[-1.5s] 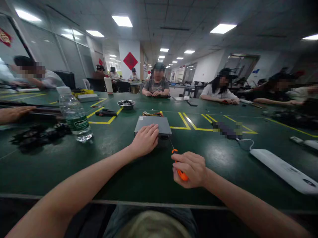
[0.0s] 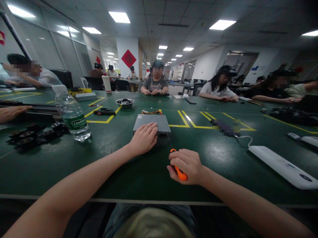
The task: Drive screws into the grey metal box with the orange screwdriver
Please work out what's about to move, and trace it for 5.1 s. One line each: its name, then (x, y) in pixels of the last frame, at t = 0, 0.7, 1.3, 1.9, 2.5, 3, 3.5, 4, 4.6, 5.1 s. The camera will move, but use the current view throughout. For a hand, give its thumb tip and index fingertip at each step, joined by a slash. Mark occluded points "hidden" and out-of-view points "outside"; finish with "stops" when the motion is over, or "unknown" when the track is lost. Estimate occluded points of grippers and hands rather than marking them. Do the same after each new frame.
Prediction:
orange and black screwdriver: (177, 163) (170, 165) (169, 163) (169, 153) (168, 154) (169, 155) (169, 152) (169, 156) stops
left hand: (156, 137)/(158, 130) (157, 136)/(158, 130) (156, 136)/(158, 130) (157, 136)/(158, 130) (156, 136)/(158, 130) (156, 140)/(165, 133) (157, 138)/(160, 138) (158, 139)/(160, 134) (155, 138)/(161, 130) (156, 135)/(159, 129)
right hand: (170, 167)/(172, 168) (165, 171)/(167, 170) (163, 167)/(164, 168) (167, 160)/(162, 161) (166, 159)/(163, 154) (165, 159)/(164, 162) (166, 156)/(165, 151) (165, 160)/(164, 165) (167, 160)/(164, 163) (168, 160)/(167, 163)

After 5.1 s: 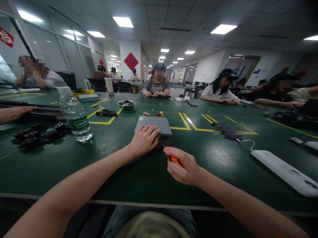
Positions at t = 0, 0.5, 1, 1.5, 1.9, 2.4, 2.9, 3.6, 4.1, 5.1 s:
orange and black screwdriver: (170, 157) (171, 156) (171, 158) (172, 155) (175, 157) (183, 156) (182, 156) (178, 161) (179, 161) (186, 156)
right hand: (169, 163)/(168, 166) (169, 162)/(167, 164) (167, 164)/(170, 164) (170, 159)/(167, 161) (173, 161)/(171, 166) (180, 159)/(180, 164) (178, 158)/(178, 163) (170, 169)/(174, 170) (175, 171)/(174, 169) (188, 163)/(187, 161)

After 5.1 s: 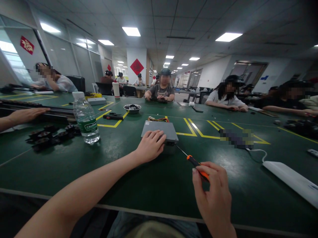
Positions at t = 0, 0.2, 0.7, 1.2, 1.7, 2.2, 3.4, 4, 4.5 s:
orange and black screwdriver: (195, 164) (194, 165) (192, 165) (190, 170) (193, 172) (191, 170) (179, 172) (177, 176) (175, 174)
right hand: (198, 172)/(196, 170) (196, 172)/(200, 164) (193, 173)/(193, 166) (189, 177)/(191, 168) (193, 178)/(195, 173) (193, 177)/(195, 169) (173, 177)/(173, 170) (174, 180)/(171, 173) (172, 178)/(168, 170)

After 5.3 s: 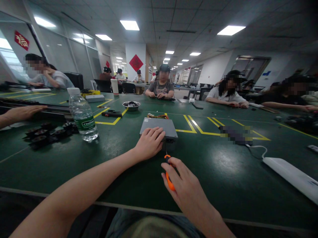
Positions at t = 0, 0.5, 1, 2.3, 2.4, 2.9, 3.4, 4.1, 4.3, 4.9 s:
orange and black screwdriver: (169, 169) (180, 159) (179, 162) (176, 162) (178, 161) (176, 164) (180, 158) (179, 161) (179, 161) (182, 167)
right hand: (167, 173)/(162, 165) (178, 163)/(176, 164) (176, 166)/(170, 168) (173, 165)/(169, 161) (174, 164)/(171, 166) (173, 169)/(170, 167) (179, 162)/(177, 164) (178, 167)/(174, 169) (176, 165)/(175, 168) (183, 170)/(182, 176)

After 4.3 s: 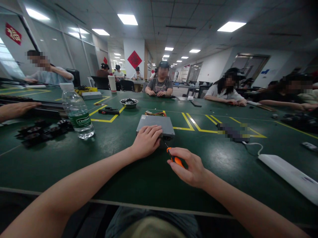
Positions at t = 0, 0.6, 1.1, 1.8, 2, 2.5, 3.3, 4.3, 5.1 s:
orange and black screwdriver: (174, 158) (178, 164) (187, 161) (184, 160) (182, 161) (186, 157) (185, 161) (182, 162) (186, 159)
right hand: (172, 162)/(170, 165) (178, 167)/(177, 173) (184, 165)/(184, 169) (176, 167)/(179, 169) (178, 168)/(175, 170) (179, 162)/(181, 166) (183, 165)/(181, 166) (178, 166)/(177, 167) (184, 161)/(184, 165)

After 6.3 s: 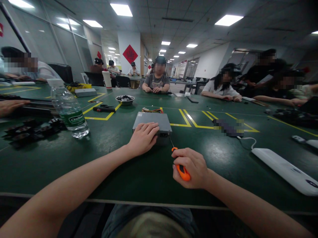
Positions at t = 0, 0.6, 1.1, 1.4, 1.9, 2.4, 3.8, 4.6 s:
orange and black screwdriver: (179, 163) (179, 163) (179, 163) (181, 166) (173, 164) (170, 165) (166, 159) (171, 157)
right hand: (175, 166)/(174, 165) (174, 166)/(174, 164) (174, 166)/(172, 165) (175, 169)/(173, 170) (169, 167)/(167, 168) (166, 168)/(164, 167) (163, 165)/(161, 169) (169, 166)/(165, 167)

